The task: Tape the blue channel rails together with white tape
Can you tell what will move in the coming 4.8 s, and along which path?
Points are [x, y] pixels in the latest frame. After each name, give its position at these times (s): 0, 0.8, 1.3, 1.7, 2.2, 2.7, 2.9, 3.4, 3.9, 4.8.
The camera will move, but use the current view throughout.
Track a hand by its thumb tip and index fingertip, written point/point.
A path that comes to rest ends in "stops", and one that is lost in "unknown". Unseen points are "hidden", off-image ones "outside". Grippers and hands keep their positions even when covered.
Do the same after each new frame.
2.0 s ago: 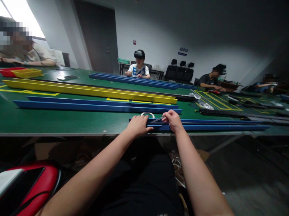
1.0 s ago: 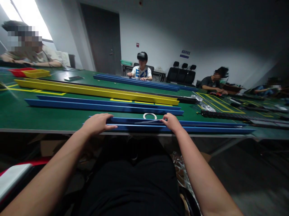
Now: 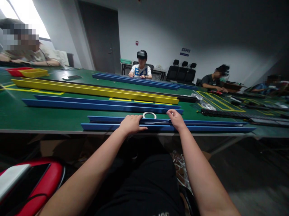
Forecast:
blue channel rail: [163, 126] [163, 126] [164, 126] [158, 126] [148, 125] stops
white tape backing strip: [157, 121] [156, 124] [156, 121] [151, 120] [151, 121] [158, 121] [154, 120] [156, 124] [159, 124] [151, 122]
left hand: [147, 129]/[143, 118] [147, 130]/[142, 119] [147, 130]/[142, 119] [136, 130]/[133, 119] [119, 129]/[118, 116] [135, 128]/[133, 117] [145, 129]/[142, 119] [149, 129]/[149, 118] [149, 131]/[149, 122] [149, 130]/[148, 123]

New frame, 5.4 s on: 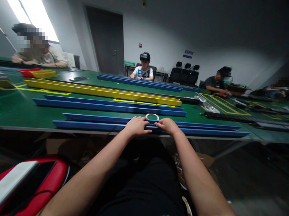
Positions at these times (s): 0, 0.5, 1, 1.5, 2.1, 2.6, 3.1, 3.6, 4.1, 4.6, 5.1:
blue channel rail: [149, 126] [149, 126] [143, 125] [131, 124] [128, 124] [125, 124] [125, 123] [119, 124] [118, 123] stops
white tape backing strip: [154, 124] [156, 122] [165, 122] [156, 121] [162, 118] [158, 121] [162, 121] [162, 122] [168, 121] stops
left hand: [152, 132]/[150, 125] [151, 131]/[151, 123] [147, 132]/[145, 124] [130, 129]/[127, 124] [147, 128]/[144, 118] [156, 130]/[149, 121] [155, 129]/[149, 121] [137, 129]/[134, 118] stops
right hand: [155, 123]/[161, 129] [157, 122]/[163, 125] [166, 112]/[169, 116] [159, 121]/[160, 120] [163, 114]/[167, 117] [161, 120]/[158, 118] [165, 121]/[164, 121] [163, 120]/[168, 123] [166, 119]/[170, 119] [165, 120]/[167, 118] [167, 116]/[166, 119]

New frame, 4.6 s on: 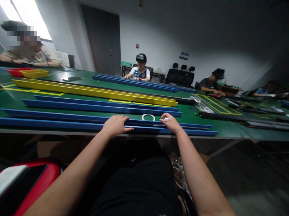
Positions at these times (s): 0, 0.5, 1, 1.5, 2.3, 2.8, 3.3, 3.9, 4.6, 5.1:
blue channel rail: [113, 124] [112, 124] [112, 125] [112, 124] [112, 125] [105, 124] [103, 124] stops
white tape backing strip: [165, 121] [165, 121] [167, 120] [163, 121] [162, 121] [154, 123] [158, 118] [159, 119] [164, 120] [161, 121]
left hand: [133, 129]/[129, 119] [133, 129]/[128, 119] [133, 129]/[129, 119] [152, 130]/[149, 121] [156, 132]/[150, 122] [135, 130]/[133, 119] [131, 129]/[129, 119] [131, 129]/[129, 119] [131, 129]/[129, 119] [152, 131]/[147, 122]
right hand: [160, 120]/[162, 119] [162, 117]/[161, 119] [162, 115]/[164, 120] [160, 118]/[162, 121] [158, 118]/[159, 120] [157, 124]/[154, 123] [158, 119]/[159, 117] [159, 116]/[158, 119] [163, 119]/[162, 116] [158, 120]/[157, 119]

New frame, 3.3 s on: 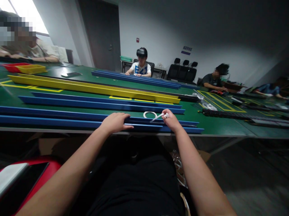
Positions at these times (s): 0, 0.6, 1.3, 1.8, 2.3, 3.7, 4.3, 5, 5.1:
blue channel rail: [103, 122] [101, 121] [101, 121] [101, 122] [101, 122] [93, 122] stops
white tape backing strip: [161, 116] [162, 117] [167, 118] [164, 119] [160, 119] [153, 120] [153, 119] [157, 120] [159, 121]
left hand: [132, 127]/[130, 116] [132, 127]/[130, 116] [133, 127]/[130, 116] [154, 129]/[149, 120] [159, 128]/[151, 121] [130, 128]/[125, 117] [128, 128]/[124, 117] [146, 129]/[140, 120] [146, 130]/[139, 120]
right hand: [161, 117]/[162, 115] [162, 114]/[161, 117] [166, 117]/[165, 113] [161, 118]/[160, 116] [161, 118]/[157, 115] [154, 119]/[153, 118] [153, 117]/[153, 117] [158, 116]/[160, 118] [160, 118]/[161, 119]

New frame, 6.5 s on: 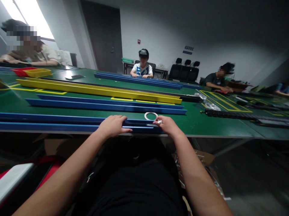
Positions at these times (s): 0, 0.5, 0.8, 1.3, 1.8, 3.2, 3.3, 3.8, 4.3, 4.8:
blue channel rail: [84, 124] [86, 125] [88, 125] [84, 124] [78, 124] stops
white tape backing strip: [158, 122] [161, 121] [160, 120] [161, 120] [159, 125] [165, 126] [165, 126] [166, 127] [175, 124] [206, 130]
left hand: [132, 130]/[127, 119] [145, 131]/[139, 121] [151, 132]/[144, 123] [140, 130]/[135, 121] stops
right hand: [155, 123]/[156, 123] [164, 122]/[161, 119] [162, 119]/[158, 118] [160, 117]/[160, 115] [157, 125]/[158, 125] [163, 120]/[163, 121] [165, 120]/[163, 121] [164, 122]/[165, 121] [175, 119]/[175, 119] [205, 126]/[206, 126]

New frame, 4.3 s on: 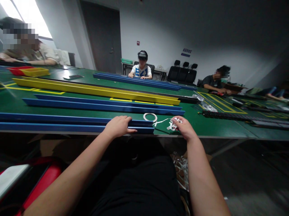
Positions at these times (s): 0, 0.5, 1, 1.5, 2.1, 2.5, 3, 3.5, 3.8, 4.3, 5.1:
blue channel rail: [77, 125] [78, 125] [77, 124] [77, 124] [76, 125] [74, 124] [73, 124] [73, 125] [73, 125] [73, 124] [68, 124]
white tape roll: [150, 117] [150, 117] [150, 117] [150, 117] [150, 117] [154, 118] [160, 121] [158, 121] [150, 117] [136, 119] [138, 118]
white tape backing strip: [173, 124] [203, 131] [207, 143] [196, 134] hidden hidden hidden hidden hidden hidden hidden
left hand: [136, 131]/[132, 122] [137, 131]/[132, 121] [136, 131]/[131, 121] [136, 131]/[131, 121] [136, 131]/[131, 121] [136, 131]/[131, 121] [136, 131]/[130, 122] [136, 131]/[130, 122] [136, 131]/[130, 122] [135, 131]/[131, 123] [119, 130]/[114, 120]
right hand: [174, 120]/[173, 120] [202, 126]/[203, 127] [216, 129]/[219, 121] [207, 126]/[209, 125] [154, 119]/[153, 118] [158, 124]/[155, 123] [160, 125]/[160, 127] [156, 121]/[158, 123] [147, 118]/[150, 117] [134, 120]/[138, 118] [130, 121]/[136, 121]

